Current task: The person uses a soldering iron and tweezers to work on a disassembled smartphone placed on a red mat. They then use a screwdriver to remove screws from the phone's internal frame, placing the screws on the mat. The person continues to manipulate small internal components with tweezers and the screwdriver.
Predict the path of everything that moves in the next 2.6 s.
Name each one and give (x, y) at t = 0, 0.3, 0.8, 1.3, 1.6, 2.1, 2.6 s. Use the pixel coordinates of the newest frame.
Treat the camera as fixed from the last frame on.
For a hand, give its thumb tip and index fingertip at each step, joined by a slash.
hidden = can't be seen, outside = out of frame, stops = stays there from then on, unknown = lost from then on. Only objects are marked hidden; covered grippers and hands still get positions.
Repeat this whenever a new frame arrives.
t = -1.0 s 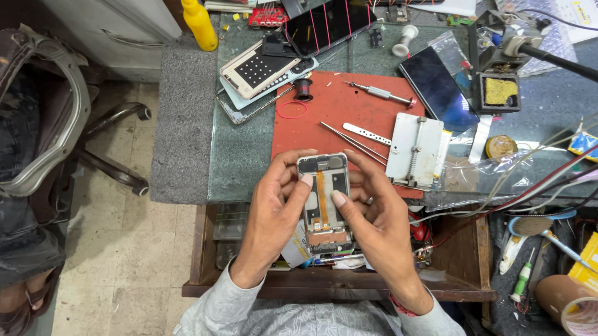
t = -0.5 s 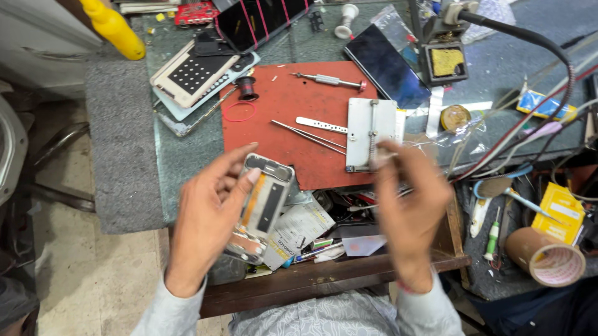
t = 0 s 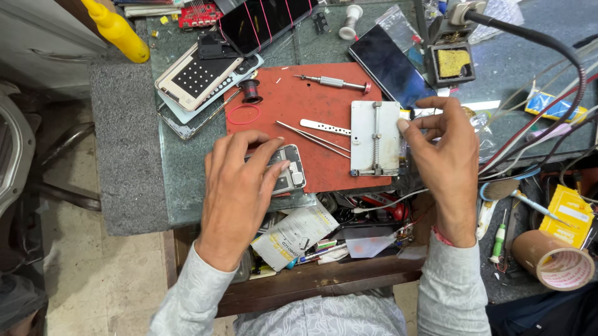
silver phone battery with yellow edges: (405, 133) (410, 129) (486, 76) (464, 130) (408, 170) (279, 207) (356, 131)
clear plastic wrapper: (478, 140) (427, 154) (435, 114) (412, 194) (350, 223) (295, 222) (224, 221)
left hand: (284, 168)/(279, 141) (290, 182)/(282, 156) (287, 187)/(280, 169) (409, 208)/(412, 183) (352, 237)/(356, 210) (247, 217)/(258, 208) (258, 186)/(280, 167)
right hand: (404, 126)/(422, 108) (418, 117)/(421, 108) (513, 98)/(527, 98) (493, 159)/(507, 155) (407, 201)/(456, 147) (294, 232)/(283, 190) (355, 160)/(392, 114)

